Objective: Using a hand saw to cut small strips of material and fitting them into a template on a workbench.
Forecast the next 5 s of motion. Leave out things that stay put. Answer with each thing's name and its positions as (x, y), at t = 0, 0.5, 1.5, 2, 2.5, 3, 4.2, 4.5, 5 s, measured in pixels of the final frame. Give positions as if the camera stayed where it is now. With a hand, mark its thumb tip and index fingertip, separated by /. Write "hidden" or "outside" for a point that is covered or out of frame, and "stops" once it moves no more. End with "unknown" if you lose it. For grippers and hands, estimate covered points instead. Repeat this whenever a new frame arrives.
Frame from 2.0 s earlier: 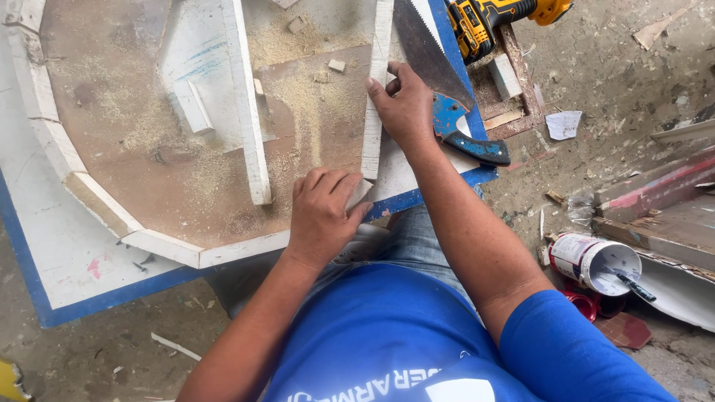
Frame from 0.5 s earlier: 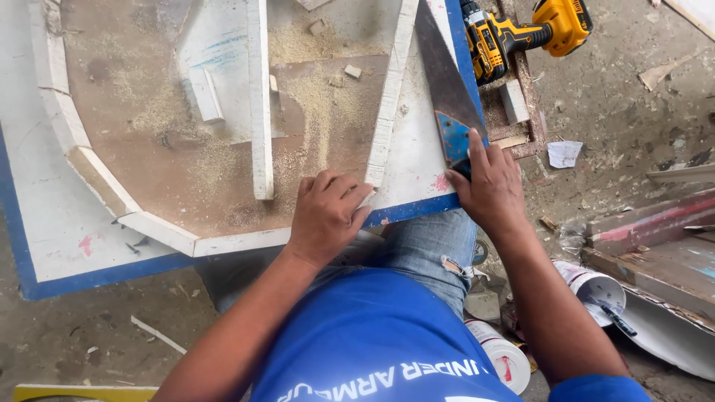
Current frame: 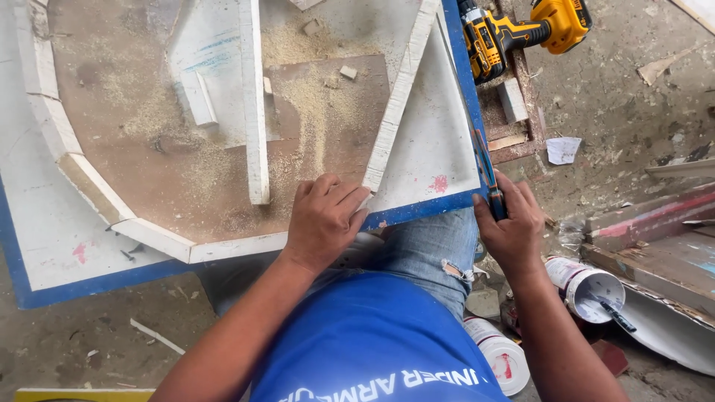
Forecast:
hand saw with blue handle: (467, 106) (460, 104) (456, 94) (457, 91) (457, 91) (453, 93) (359, 163) (357, 173) (355, 169)
long white wooden strip: (400, 94) (390, 93) (386, 89) (383, 89) (388, 92) stops
right hand: (475, 198)/(492, 175) (483, 187)/(486, 177) (427, 178)/(439, 151) (374, 53)/(411, 30) (386, 60)/(404, 64) (423, 161)/(451, 120) (423, 235)/(418, 204) (424, 234)/(415, 202) (429, 233)/(417, 200)

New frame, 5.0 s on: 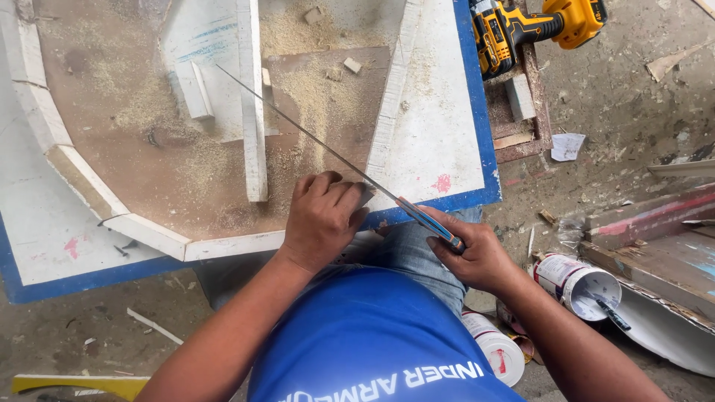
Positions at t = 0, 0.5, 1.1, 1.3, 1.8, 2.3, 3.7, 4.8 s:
hand saw with blue handle: (355, 169) (356, 168) (358, 170) (358, 169) (358, 168) (358, 170) (357, 168) (434, 117)
left hand: (359, 201)/(363, 192) (373, 207)/(364, 191) (379, 211)/(362, 188) stops
right hand: (430, 237)/(419, 203) (429, 238)/(419, 204) (430, 239)/(419, 206) (430, 239)/(420, 206) (429, 238)/(419, 204) (430, 240)/(421, 207) (429, 238)/(421, 205) (447, 214)/(452, 190)

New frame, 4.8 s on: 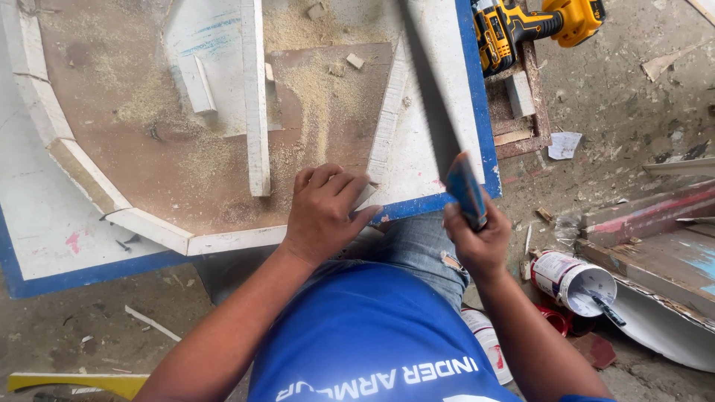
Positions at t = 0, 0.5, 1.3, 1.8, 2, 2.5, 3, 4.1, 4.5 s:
hand saw with blue handle: (437, 112) (482, 85) (478, 84) (479, 82) (478, 82) (477, 83) (476, 83) (353, 146) (354, 159)
left hand: (382, 207)/(367, 182) (379, 203)/(362, 178) (369, 200)/(361, 180) (367, 199)/(360, 180) (367, 199)/(360, 179) (368, 200)/(359, 179) (367, 199)/(359, 179) (384, 209)/(368, 184) (384, 208)/(369, 187)
right hand: (449, 207)/(455, 184) (465, 173)/(469, 177) (462, 171)/(466, 171) (462, 171)/(466, 167) (462, 171)/(466, 166) (461, 171)/(466, 166) (461, 172)/(466, 168) (415, 237)/(413, 205) (424, 226)/(413, 193)

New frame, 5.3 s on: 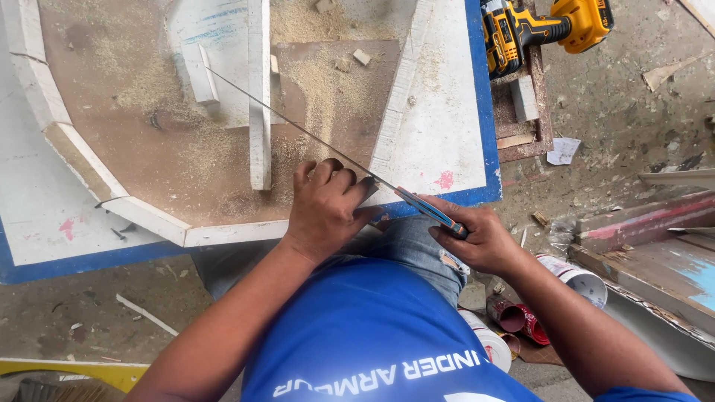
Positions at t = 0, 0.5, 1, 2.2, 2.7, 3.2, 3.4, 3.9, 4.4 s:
hand saw with blue handle: (352, 162) (376, 178) (421, 208) (537, 199) (568, 217) (524, 174) (513, 164) (447, 132) (332, 68)
long white wooden strip: (400, 89) (400, 89) (400, 89) (411, 74) outside (198, 171) (65, 207) (137, 218) (137, 222)
left hand: (380, 206)/(371, 186) (380, 208)/(370, 188) (378, 209)/(368, 187) (384, 108)/(409, 113) outside unknown
right hand: (433, 227)/(419, 194) (453, 243)/(444, 213) (495, 276)/(487, 247) (531, 306)/(534, 329) (542, 313)/(549, 328) (514, 279)/(519, 300) (508, 274)/(513, 297) (456, 252)/(460, 264) (373, 200)/(385, 135)

